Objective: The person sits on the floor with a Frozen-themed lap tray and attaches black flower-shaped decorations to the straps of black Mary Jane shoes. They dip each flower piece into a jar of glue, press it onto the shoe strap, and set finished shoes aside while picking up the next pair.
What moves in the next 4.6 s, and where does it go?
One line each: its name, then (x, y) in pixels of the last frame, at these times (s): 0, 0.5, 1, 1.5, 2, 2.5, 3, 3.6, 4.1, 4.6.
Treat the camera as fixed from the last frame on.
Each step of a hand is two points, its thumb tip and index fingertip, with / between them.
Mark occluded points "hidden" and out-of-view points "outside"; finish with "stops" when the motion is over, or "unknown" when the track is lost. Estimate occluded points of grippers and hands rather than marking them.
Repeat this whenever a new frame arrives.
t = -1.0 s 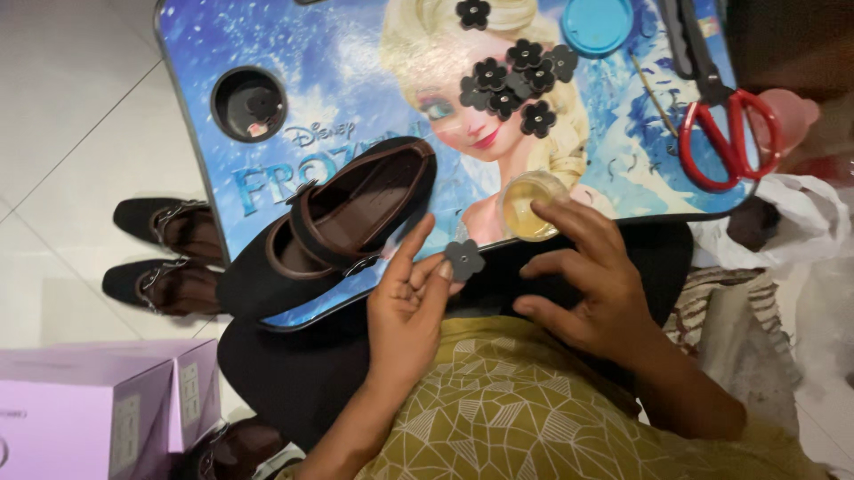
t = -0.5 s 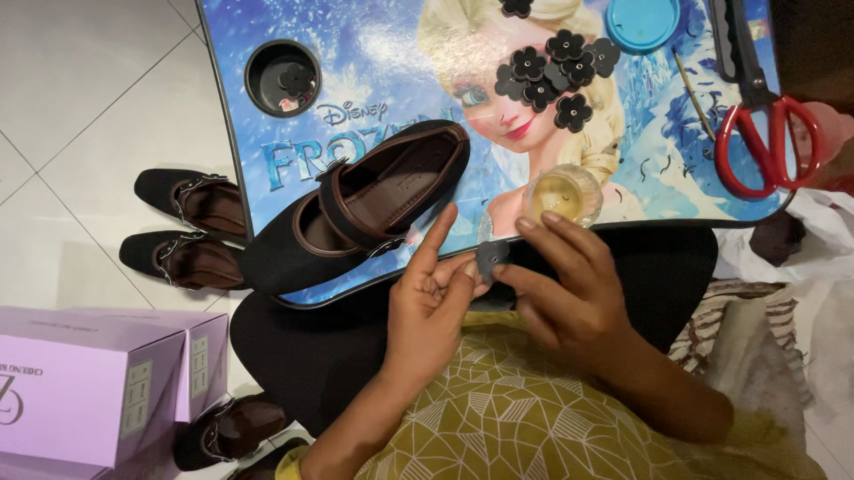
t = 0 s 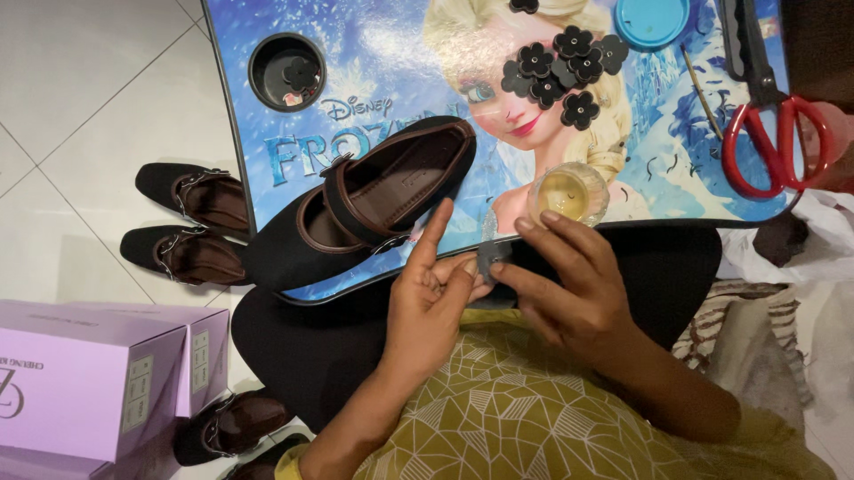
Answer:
black flower decoration: (492, 259) (488, 259) (487, 267) (485, 270) (485, 269) (494, 268) (490, 272) (478, 291) (412, 234) (381, 215)
left hand: (468, 268)/(443, 207) (464, 266)/(442, 208) (462, 271)/(445, 215) (462, 273)/(456, 224) (462, 273)/(455, 223) (473, 273)/(464, 220) (471, 276)/(459, 218) (462, 289)/(458, 230) (357, 261)/(340, 225) (358, 217)/(337, 174)
right hand: (526, 289)/(502, 268) (528, 283)/(504, 265) (567, 235)/(567, 208) (536, 251)/(565, 205) (553, 271)/(589, 236) (531, 300)/(512, 281) (524, 294)/(505, 275) (501, 281)/(507, 254) (445, 233)/(427, 148) (400, 206)/(373, 122)

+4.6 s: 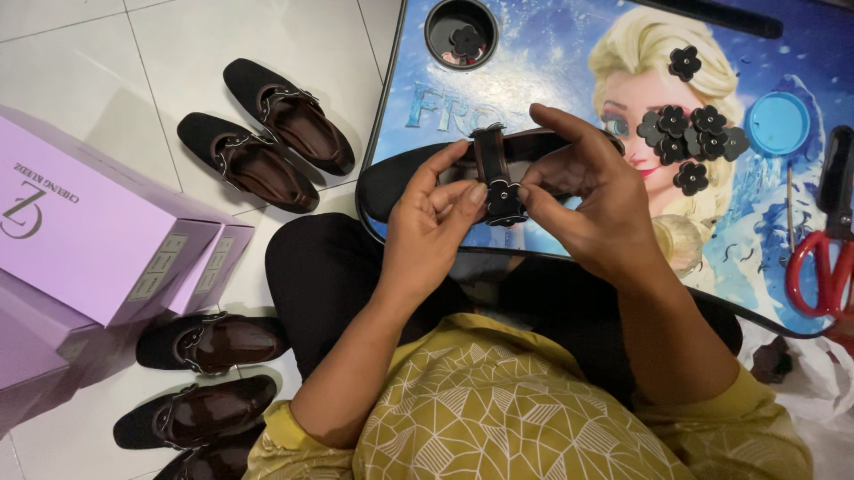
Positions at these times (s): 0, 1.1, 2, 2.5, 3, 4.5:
black flower decoration: (503, 197) (495, 197) (468, 204) stops
black flower decoration: (690, 177) (690, 177) (695, 182) (748, 180) (548, 271) (582, 288)
left hand: (480, 190)/(466, 146) (497, 200)/(465, 137) (477, 211)/(454, 142) (516, 260)/(482, 190) (541, 277)/(544, 269) (560, 298)/(570, 243)
right hand: (526, 196)/(540, 115) (572, 212)/(632, 128) (690, 197)/(748, 128) (721, 200)/(813, 158) (617, 295)/(666, 261) (605, 314)/(600, 287)

